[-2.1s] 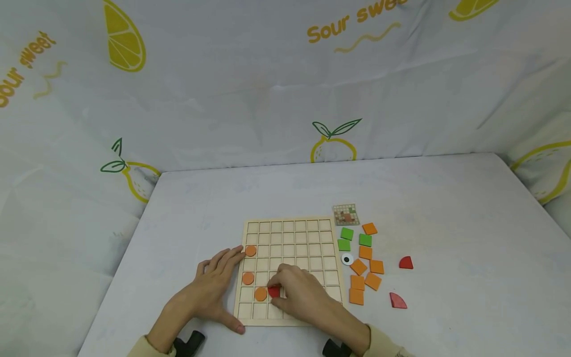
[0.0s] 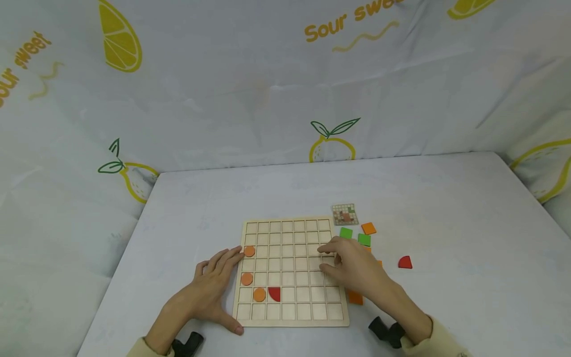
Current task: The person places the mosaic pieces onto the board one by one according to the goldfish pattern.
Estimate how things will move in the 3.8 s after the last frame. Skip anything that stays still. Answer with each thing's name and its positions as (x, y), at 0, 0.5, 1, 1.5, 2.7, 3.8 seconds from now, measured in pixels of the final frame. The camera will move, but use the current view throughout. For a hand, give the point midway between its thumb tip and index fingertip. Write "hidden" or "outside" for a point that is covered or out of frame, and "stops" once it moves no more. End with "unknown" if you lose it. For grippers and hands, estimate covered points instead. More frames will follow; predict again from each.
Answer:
round white eye tile: (346, 259) (346, 259) (346, 259) (346, 259) (337, 256) (297, 267)
right hand: (327, 262) (347, 259) (354, 257) (350, 263) (340, 261) (299, 271)

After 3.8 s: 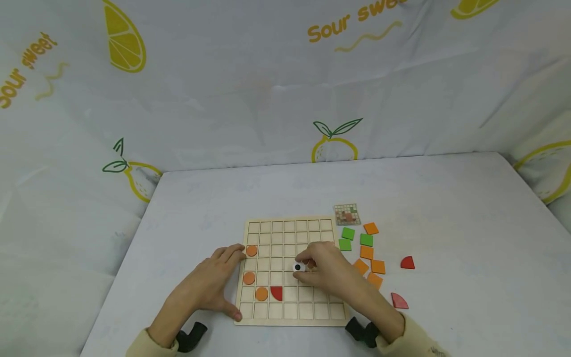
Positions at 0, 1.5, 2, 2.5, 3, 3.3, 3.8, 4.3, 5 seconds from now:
round white eye tile: (299, 267) (276, 277) stops
right hand: (301, 271) (277, 282) (277, 283) (278, 282) (278, 282) (279, 281) (296, 282) (329, 282) (354, 294)

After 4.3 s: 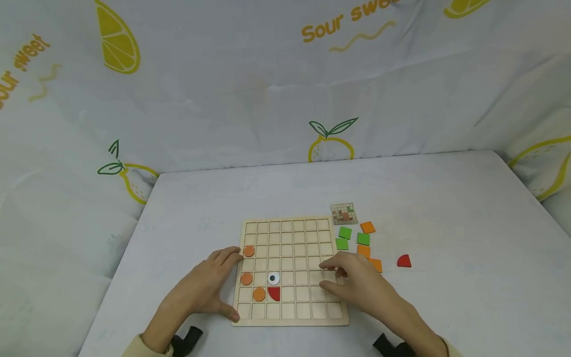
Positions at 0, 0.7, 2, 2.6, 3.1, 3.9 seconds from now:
orange square tile: (355, 295) (355, 295) (354, 297) (355, 293) (343, 282) (301, 264)
right hand: (326, 281) (351, 293) (358, 304) (357, 299) (345, 286) (305, 268)

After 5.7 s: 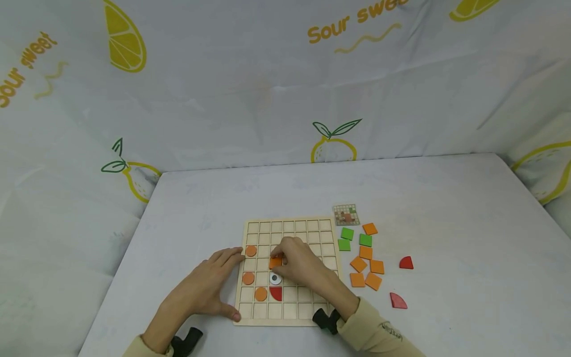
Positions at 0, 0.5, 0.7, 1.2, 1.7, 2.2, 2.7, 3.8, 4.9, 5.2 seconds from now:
red quarter-circle tile: (407, 263) (407, 263) (407, 263) (407, 263) (407, 263) (407, 263) (407, 263) (403, 260) (387, 251) (374, 248)
right hand: (279, 265) (280, 265) (281, 264) (298, 257) (329, 251) (372, 255) (405, 263) (406, 266) (389, 259) (374, 256)

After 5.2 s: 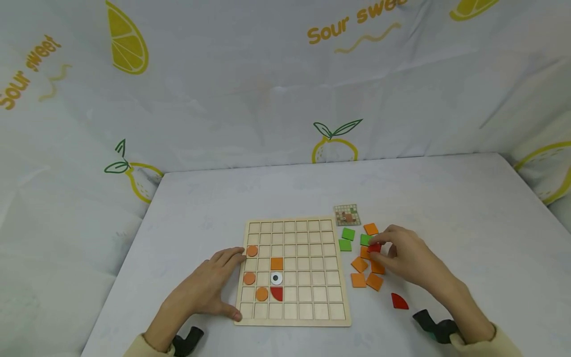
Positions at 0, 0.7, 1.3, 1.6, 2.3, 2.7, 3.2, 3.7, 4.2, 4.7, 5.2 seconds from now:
red quarter-circle tile: (375, 248) (335, 245) (295, 245) (283, 248) (277, 251) stops
right hand: (375, 256) (339, 251) (300, 250) (286, 253) (281, 256) (284, 252) (286, 251) (302, 248) (338, 249) (358, 260) (364, 268)

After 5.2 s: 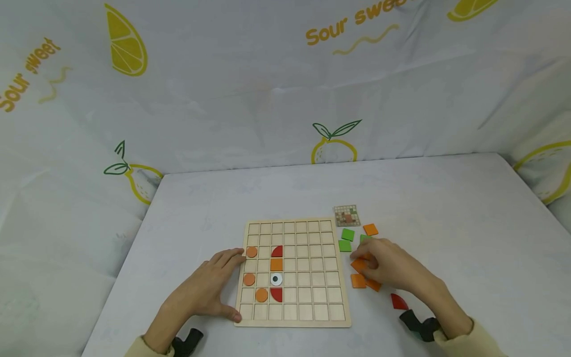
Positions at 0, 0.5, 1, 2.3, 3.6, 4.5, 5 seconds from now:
orange square tile: (359, 265) (358, 264) (357, 263) (329, 259) (289, 265) stops
right hand: (364, 269) (364, 268) (359, 269) (330, 262) (290, 268) stops

